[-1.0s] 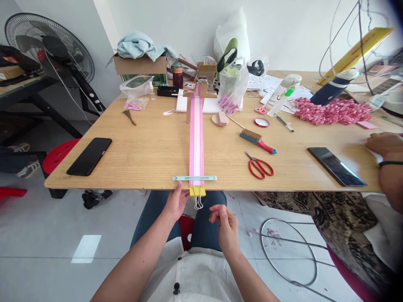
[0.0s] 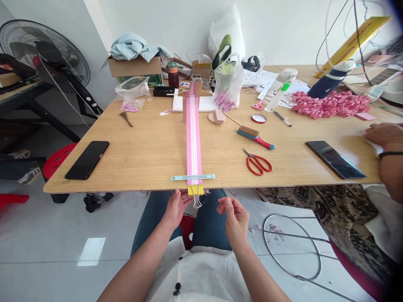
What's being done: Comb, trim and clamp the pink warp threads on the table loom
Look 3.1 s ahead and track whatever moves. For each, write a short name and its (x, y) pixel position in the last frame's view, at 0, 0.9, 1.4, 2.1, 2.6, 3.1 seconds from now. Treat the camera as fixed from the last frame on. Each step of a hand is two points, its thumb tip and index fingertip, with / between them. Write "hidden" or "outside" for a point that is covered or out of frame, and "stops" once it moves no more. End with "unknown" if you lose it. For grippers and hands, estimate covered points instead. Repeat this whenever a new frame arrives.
left hand: (178, 189)/(188, 188) (173, 206)/(177, 205) (178, 180)/(182, 173) (177, 179)/(183, 176) stops
right hand: (227, 198)/(219, 203) (231, 197)/(228, 197) (212, 178)/(207, 172) (211, 177)/(207, 175) stops

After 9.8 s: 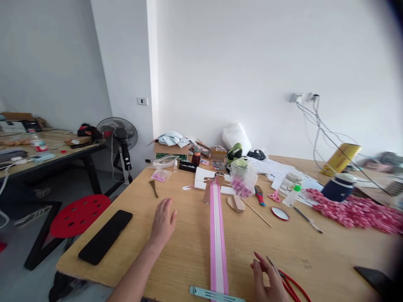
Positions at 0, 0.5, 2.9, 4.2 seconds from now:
left hand: (173, 212)/(173, 201) (170, 216)/(174, 207) (182, 222)/(188, 214) (185, 227)/(190, 221)
right hand: (256, 262)/(256, 255) (225, 234)/(225, 225) (166, 170)/(166, 172) (149, 188)/(155, 188)

